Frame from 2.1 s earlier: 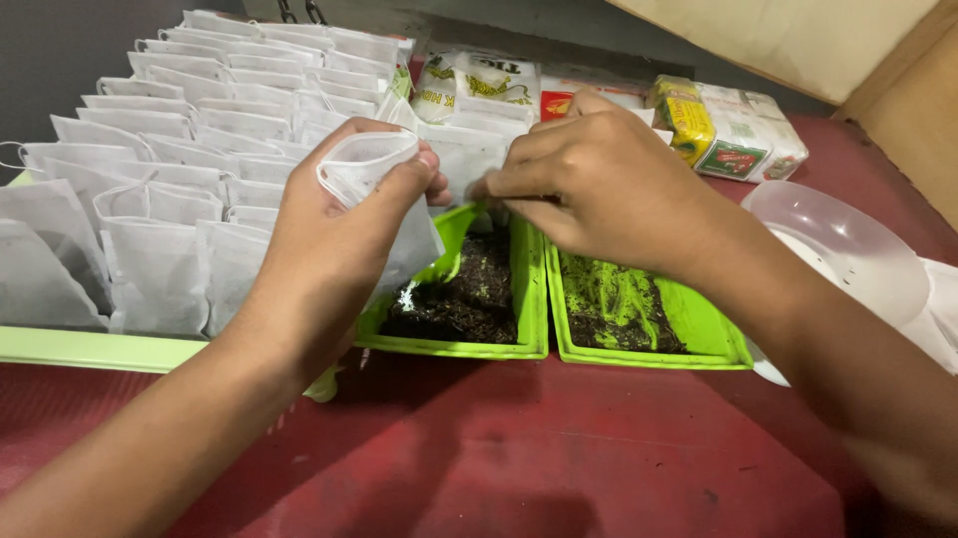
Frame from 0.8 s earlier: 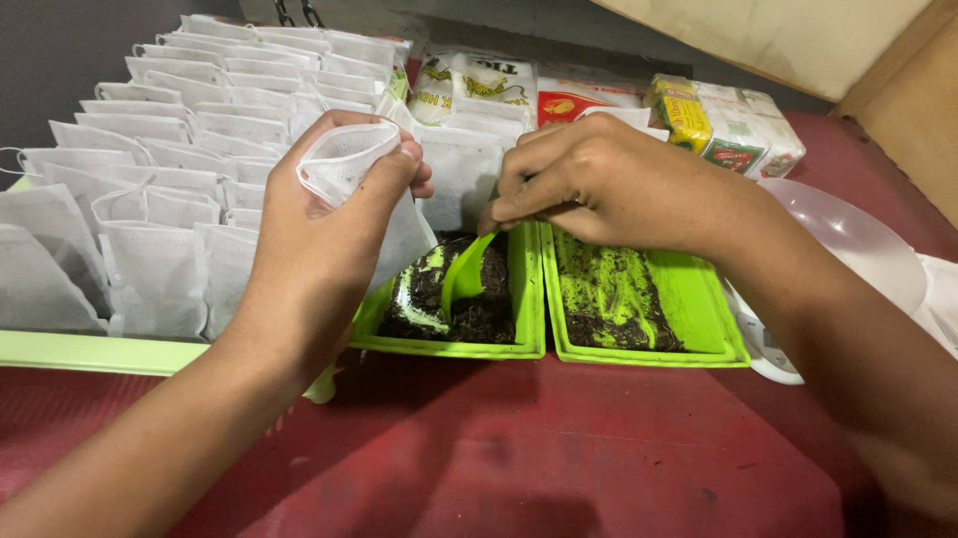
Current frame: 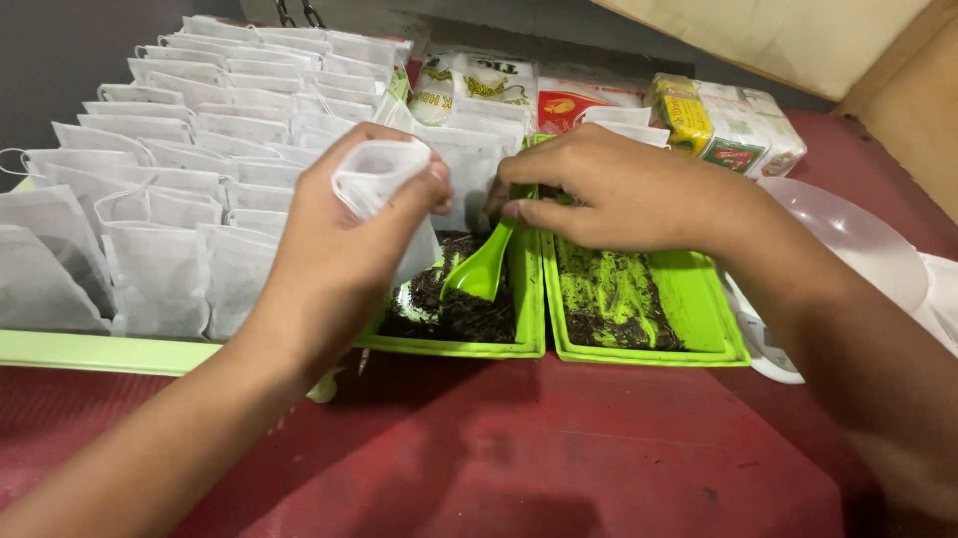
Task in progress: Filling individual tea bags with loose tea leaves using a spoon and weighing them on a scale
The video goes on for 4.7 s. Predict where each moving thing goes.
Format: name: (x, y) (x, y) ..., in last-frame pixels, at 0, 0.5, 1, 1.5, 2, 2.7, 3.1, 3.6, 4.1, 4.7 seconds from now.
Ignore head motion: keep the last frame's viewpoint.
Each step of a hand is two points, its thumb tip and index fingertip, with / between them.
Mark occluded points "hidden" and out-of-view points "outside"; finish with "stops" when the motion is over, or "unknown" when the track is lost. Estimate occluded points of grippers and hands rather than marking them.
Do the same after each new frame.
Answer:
green plastic spoon: (486, 260) (485, 300) (485, 300) (485, 300) (485, 300) (485, 300) (476, 285) (478, 262) (500, 258) (542, 226)
white drawstring tea bag: (389, 199) (441, 219) (457, 238) (459, 237) (470, 249) (463, 237) (431, 211) (399, 176) (418, 176) (430, 219)
left hand: (443, 171)/(431, 175) (486, 218)/(467, 209) (507, 247)/(510, 207) (514, 255)/(495, 218) (506, 280)/(513, 203) (517, 252)/(473, 257) (499, 222)/(448, 225) (463, 191)/(436, 185) (457, 216)/(422, 186) (459, 250)/(421, 221)
right hand: (504, 218)/(500, 213) (492, 175)/(459, 188) (475, 203)/(452, 207) (486, 217)/(447, 201) (481, 246)/(464, 229) (535, 163)/(498, 160) (505, 228)/(509, 227) (506, 219)/(512, 200) (545, 214)/(565, 222) (605, 154)/(636, 193)

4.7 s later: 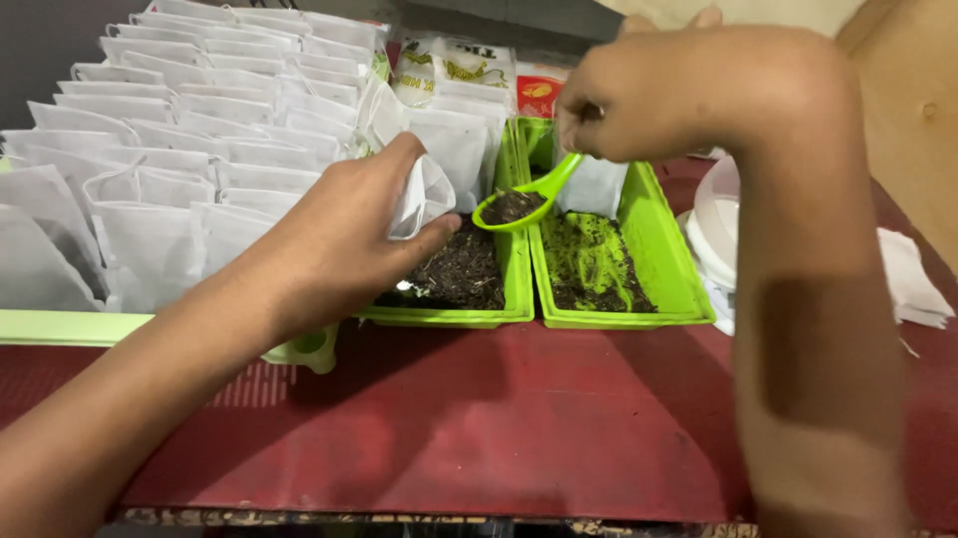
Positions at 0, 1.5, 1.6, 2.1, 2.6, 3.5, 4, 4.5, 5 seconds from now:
green plastic spoon: (533, 199) (523, 201) (516, 195) (493, 187) (558, 176) (657, 241) (647, 262) (637, 283) (637, 283)
white drawstring tea bag: (424, 197) (451, 247) (449, 245) (443, 228) (427, 203) (459, 172) (519, 169) (734, 171) (883, 197)
translucent plastic bowl: (718, 209) (718, 209) (718, 209) (718, 209) (718, 209) (718, 209) (718, 209) (799, 233) (826, 241)
left hand: (453, 226)/(416, 199) (495, 261)/(493, 222) (495, 258)/(500, 207) (494, 247)/(484, 221) (462, 192)/(475, 201) (455, 148)/(470, 121) (528, 128)/(509, 122) (767, 124)/(747, 105) (919, 156)/(919, 135)
right hand: (586, 133)/(615, 169) (589, 176)/(588, 174) (579, 172)/(579, 170) (533, 189)/(559, 192) (608, 184)/(628, 198) (714, 266)/(721, 243) (707, 273)/(692, 247) (788, 208)/(771, 197) (955, 198)/outside

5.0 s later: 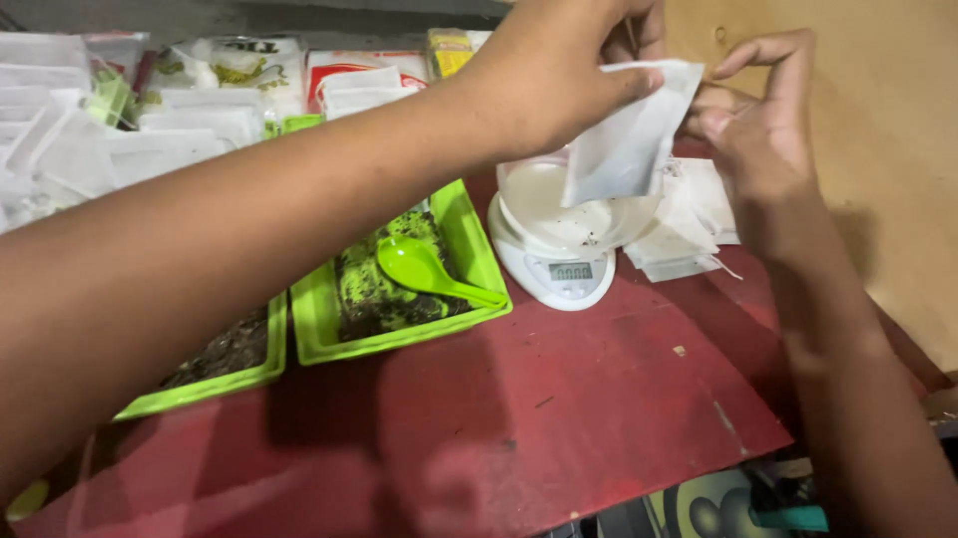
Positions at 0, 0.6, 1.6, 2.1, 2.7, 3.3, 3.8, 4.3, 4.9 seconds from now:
white drawstring tea bag: (629, 134) (571, 186) (576, 179) (576, 179) (576, 179) (571, 191) (560, 185) stops
translucent plastic bowl: (573, 197) (580, 185) (587, 182) (585, 180) (578, 188) stops
left hand: (656, 83)/(646, 60) (564, 152)/(574, 109) (553, 169)/(535, 162) (552, 180)/(535, 140) (546, 163)/(546, 114) (558, 171)/(557, 146) (541, 114)/(556, 107) (528, 127)/(539, 124) (522, 126)/(536, 120)
right hand: (691, 122)/(729, 76) (624, 142)/(652, 126) (644, 126)/(618, 142) (621, 163)/(612, 155) (615, 168)/(604, 161) (618, 168)/(610, 165) (637, 135)/(626, 139) (650, 117)/(600, 143) (655, 113)/(609, 141)

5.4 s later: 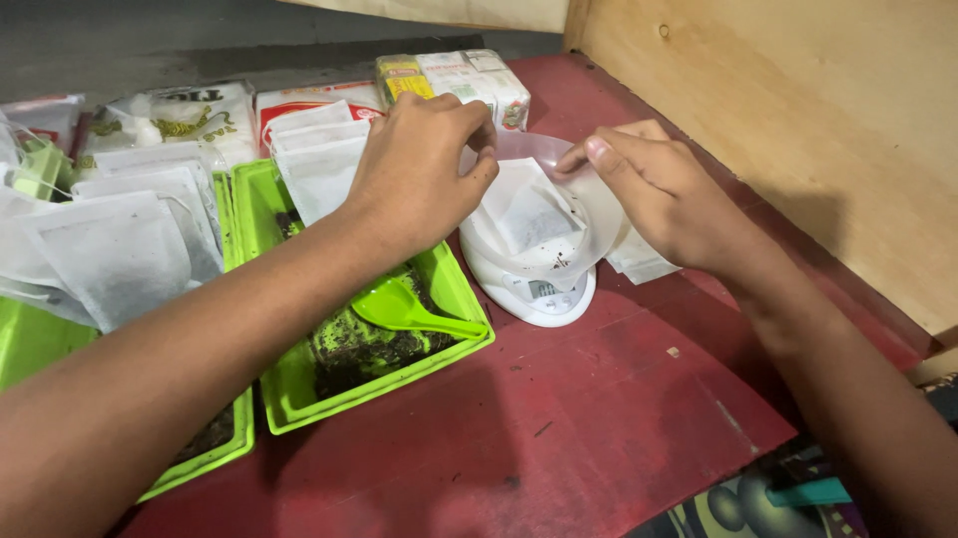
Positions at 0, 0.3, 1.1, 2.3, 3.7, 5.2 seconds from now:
white drawstring tea bag: (525, 206) (525, 206) (525, 206) (525, 206) (517, 150) (345, 209)
left hand: (484, 158)/(481, 154) (494, 153)/(491, 148) (502, 165)/(496, 155) (499, 153)/(501, 153) (486, 134)/(482, 122) (345, 218)/(332, 164)
right hand: (596, 147)/(557, 171) (592, 148)/(552, 176) (583, 163)/(542, 181) (574, 178)/(535, 187) (609, 147)/(554, 134) (529, 235)/(480, 211)

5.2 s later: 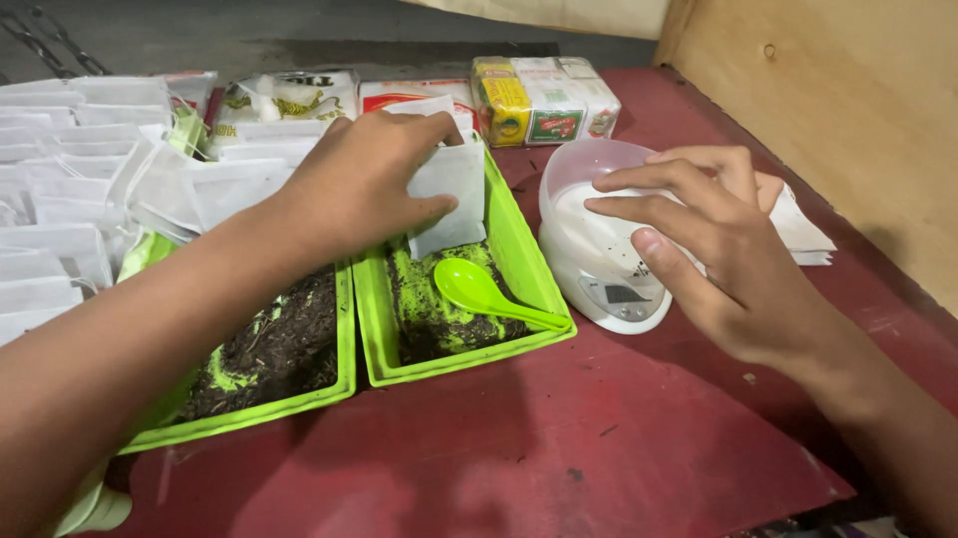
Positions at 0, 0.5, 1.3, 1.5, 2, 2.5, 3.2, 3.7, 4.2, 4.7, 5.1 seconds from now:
green plastic spoon: (488, 296) (488, 296) (488, 296) (488, 296) (476, 289) (460, 300) stops
white drawstring tea bag: (449, 194) (430, 190) stops
white drawstring tea bag: hidden hidden hidden hidden hidden hidden (773, 211) (771, 212) (653, 176) (417, 102) (186, 205)
left hand: (446, 202)/(442, 151) (414, 131)/(410, 103) (244, 200)/(236, 150) (247, 208)/(235, 151) (263, 190)/(255, 125) (619, 218)/(637, 176) (719, 201)/(751, 176) (698, 174)/(735, 155) unknown
right hand: (640, 234)/(589, 206) (620, 255)/(572, 231) (488, 313)/(478, 281) (488, 311)/(473, 282) (493, 284)/(491, 270) (780, 166)/(779, 166) (768, 192)/(771, 198) (771, 195)/(752, 194) (895, 86)/(864, 95) (692, 167)/(692, 186) (476, 272)/(471, 244)

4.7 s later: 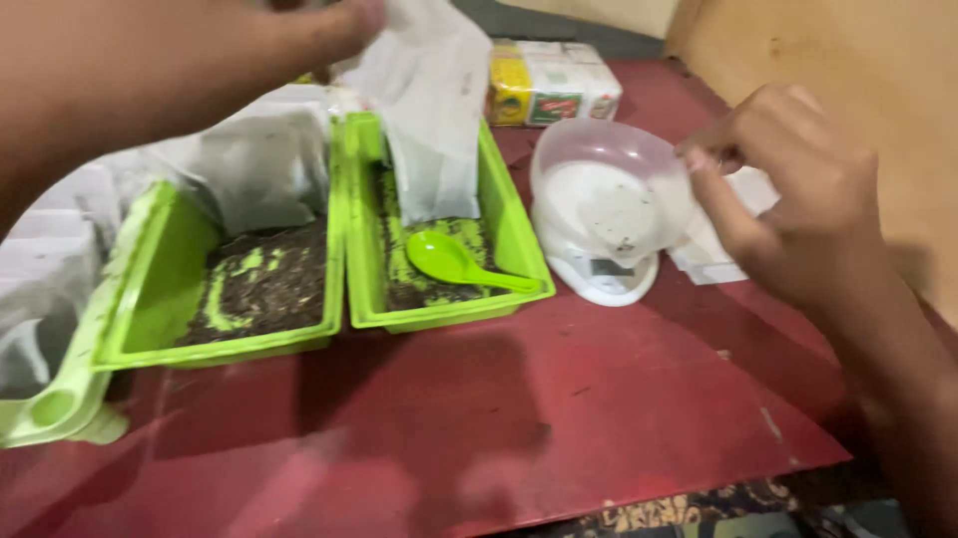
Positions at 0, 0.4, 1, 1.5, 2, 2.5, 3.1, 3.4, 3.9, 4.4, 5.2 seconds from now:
white drawstring tea bag: (424, 67) (200, 151) (51, 185) (121, 213) (96, 188) (145, 201) (139, 230) (149, 227) (155, 226) (139, 250) (174, 234)
left hand: (337, 22)/(280, 92) (179, 94)/(188, 76) (176, 174)/(126, 128) (183, 200)/(214, 188) (198, 207)/(140, 211) (241, 259)/(212, 171) (235, 259)/(253, 202) (247, 256)/(258, 235) (249, 257)/(252, 235) (256, 263)/(253, 230) (256, 249)/(247, 217)
right hand: (694, 147)/(694, 167) (471, 235)/(468, 210) (197, 175)/(154, 137) (243, 127)/(220, 124) (166, 190)/(180, 164) (228, 136)/(245, 171) (207, 209)/(196, 208) (208, 196)/(202, 205) (226, 202)/(199, 205) (191, 223)/(164, 228) (181, 184)/(151, 176)

